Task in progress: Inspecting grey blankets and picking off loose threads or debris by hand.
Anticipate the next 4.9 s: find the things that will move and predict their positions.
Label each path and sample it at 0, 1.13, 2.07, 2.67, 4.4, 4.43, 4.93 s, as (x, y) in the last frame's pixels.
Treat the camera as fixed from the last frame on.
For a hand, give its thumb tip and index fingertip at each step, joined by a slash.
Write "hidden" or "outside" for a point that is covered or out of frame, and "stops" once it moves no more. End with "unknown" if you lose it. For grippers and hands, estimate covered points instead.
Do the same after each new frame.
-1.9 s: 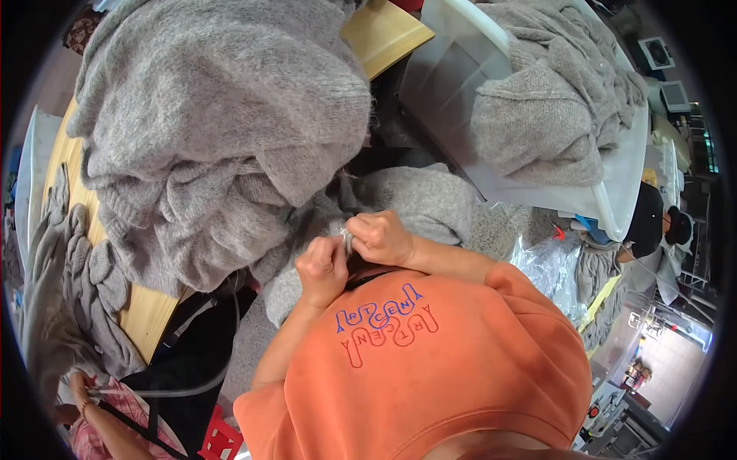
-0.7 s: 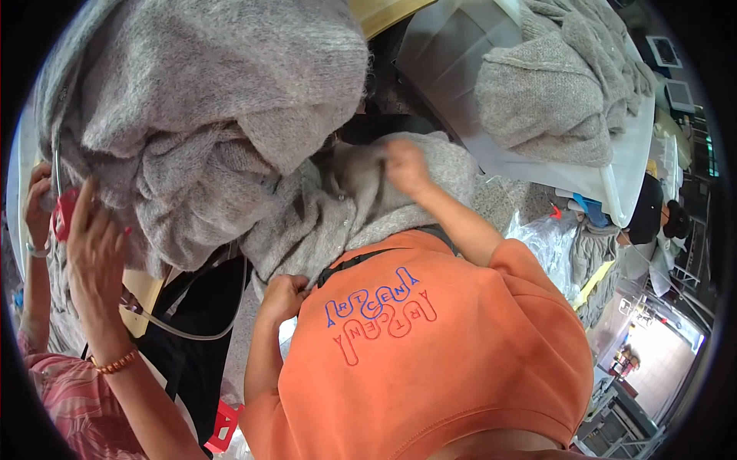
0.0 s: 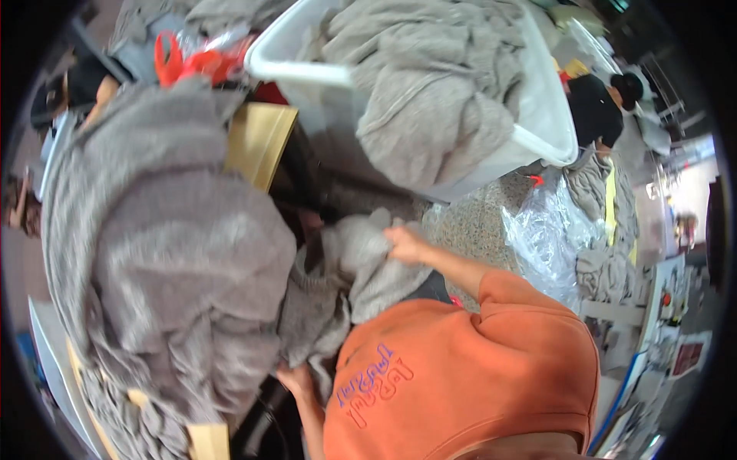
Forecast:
grey knitted garment: (346, 276) (569, 69) (452, 96) (557, 62) (450, 83) stops
grey knitted garment: (144, 138) (144, 138) (144, 138) (144, 138) (97, 194) (94, 198) (186, 167)
left hand: (301, 354)/(287, 350) (545, 80)/(524, 31) (379, 144)/(381, 139) (535, 137)/(541, 98) (123, 376)/(103, 375) (114, 380)/(97, 378) (355, 297)/(347, 291)
right hand: (386, 255)/(385, 246) (388, 275)/(386, 270) (395, 200)/(389, 175) (404, 247)/(396, 233) (386, 254)/(370, 238) (385, 260)/(367, 244) (354, 246)/(339, 233)

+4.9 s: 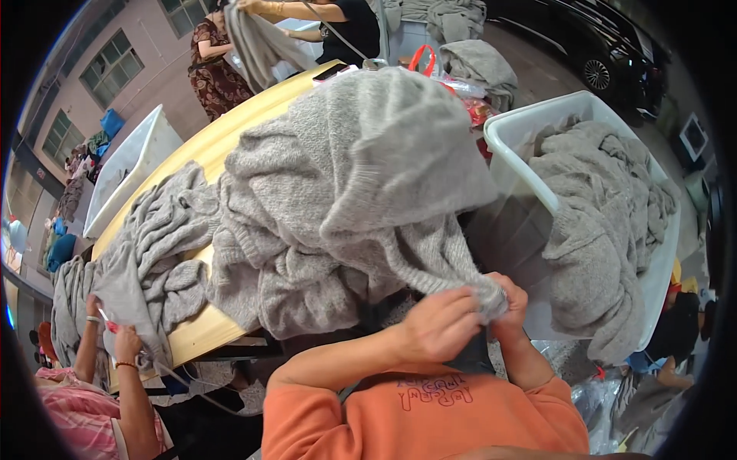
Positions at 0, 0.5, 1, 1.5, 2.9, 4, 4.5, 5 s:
grey knitted garment: (409, 161) (506, 217) (531, 285) (524, 315) (490, 339) (438, 299) (358, 358) (453, 348)
left hand: (466, 324)/(471, 314) (319, 207)/(319, 183) (477, 255)/(493, 227) (466, 292)/(476, 284) (410, 369)/(405, 369) (362, 311)/(353, 293) (276, 452)/(245, 456) (412, 391)/(391, 382)
right hand: (486, 296)/(484, 281) (562, 324)/(548, 333) (582, 389)/(557, 399) (580, 383)/(560, 394) (588, 311)/(582, 293) (520, 316)/(536, 299) (572, 313)/(586, 307) (532, 313)/(528, 300)

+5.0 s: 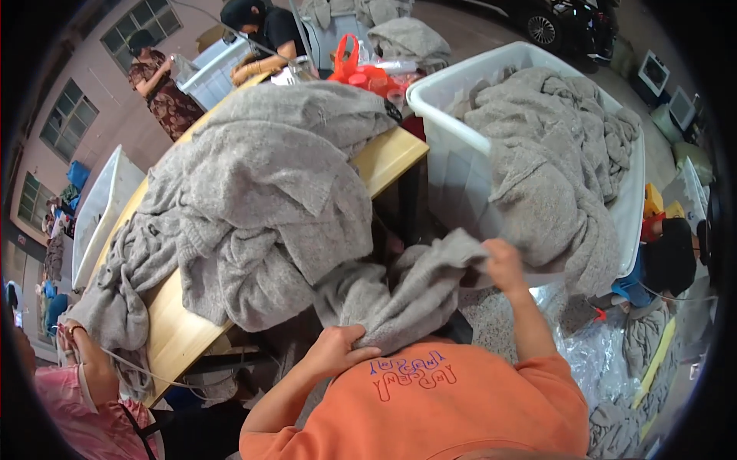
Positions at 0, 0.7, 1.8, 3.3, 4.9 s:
grey knitted garment: (397, 297) (408, 297) (385, 311) (371, 289) (365, 292)
left hand: (376, 351)/(353, 345) (377, 319)/(373, 304) (346, 300)/(345, 288) (370, 304)/(371, 307) (356, 307)/(357, 301)
right hand: (492, 256)/(483, 243) (440, 335)/(436, 333) (436, 329)/(431, 328) (380, 312)/(369, 309) (367, 301)/(370, 301)

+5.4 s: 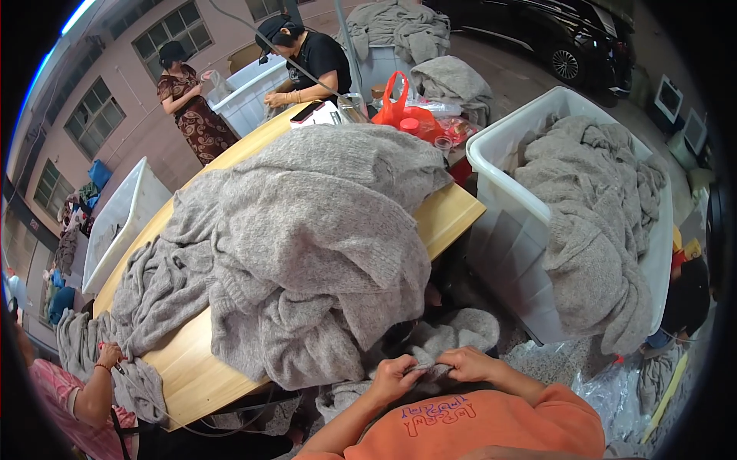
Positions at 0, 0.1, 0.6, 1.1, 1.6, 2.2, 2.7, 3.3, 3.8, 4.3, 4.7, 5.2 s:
grey knitted garment: (424, 351) (425, 350) (416, 365) (426, 366) (425, 365) (402, 363) (390, 373) (389, 369) (386, 367) (395, 360) (388, 367) (385, 368)
left hand: (423, 371)/(414, 366) (422, 370)/(413, 365) (381, 361)/(381, 362) (370, 373)/(372, 372) (412, 382)/(413, 381) (414, 380)/(414, 376) (411, 378)/(413, 375) (409, 374)/(411, 370) (411, 370)/(409, 370) (418, 367)/(416, 365) (415, 377)/(412, 374) (414, 369)/(416, 368)
right hand: (449, 369)/(442, 363) (457, 365)/(448, 361) (478, 327)/(475, 319) (481, 343)/(475, 333) (438, 389)/(432, 385) (424, 377)/(424, 375) (421, 374)/(416, 372) (421, 376)/(421, 375) (418, 369)/(421, 367) (447, 372)/(443, 361) (424, 379)/(422, 377) (418, 367)/(416, 367)

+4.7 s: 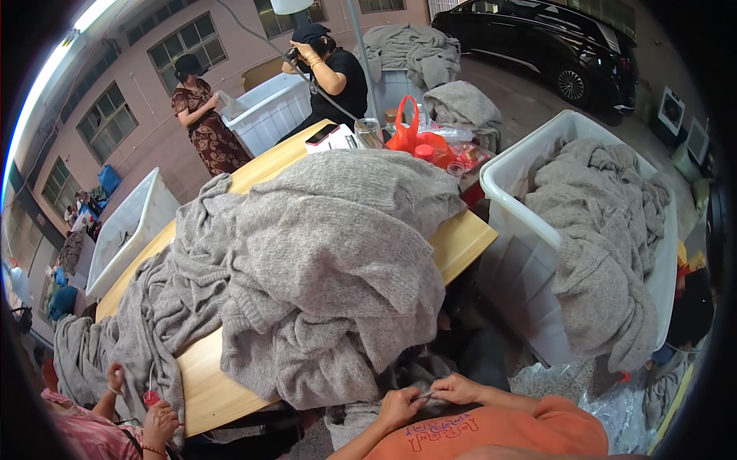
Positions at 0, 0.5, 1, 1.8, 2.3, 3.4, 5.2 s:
grey knitted garment: (397, 389) (394, 389) (406, 390) (402, 397) (413, 383) (382, 410) (384, 405)
left hand: (424, 399)/(421, 396) (423, 391)/(425, 390) (420, 388)/(420, 391) (370, 381)/(371, 379) (364, 379)/(366, 375) (429, 386)/(431, 387) (433, 389)/(430, 389)
right hand: (433, 400)/(431, 399) (428, 389)/(425, 389) (430, 385)/(428, 373) (453, 376)/(446, 374) (475, 356)/(467, 348) (448, 389)/(440, 385) (449, 388)/(444, 389)

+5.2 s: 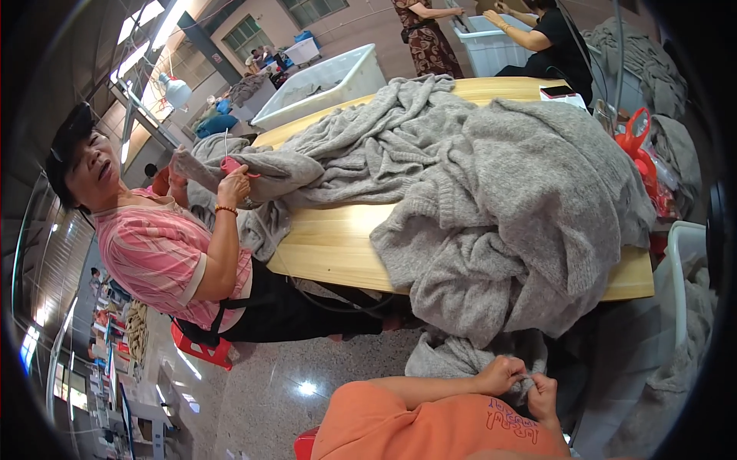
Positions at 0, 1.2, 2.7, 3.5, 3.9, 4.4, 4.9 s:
grey knitted garment: (478, 359) (473, 361) (472, 360) (490, 363) (506, 356) (507, 369) (516, 376)
left hand: (522, 377)/(521, 374) (526, 374)/(525, 372) (522, 383)/(514, 379) (511, 375)/(507, 377) (516, 381)/(520, 378) (499, 395)/(502, 395) (491, 408)/(497, 408)
right hand: (531, 386)/(527, 384) (535, 380)/(531, 382) (531, 382)/(525, 384) (521, 390)/(523, 391) (543, 380)/(547, 367) (535, 375)/(534, 364) (561, 384)/(557, 376)

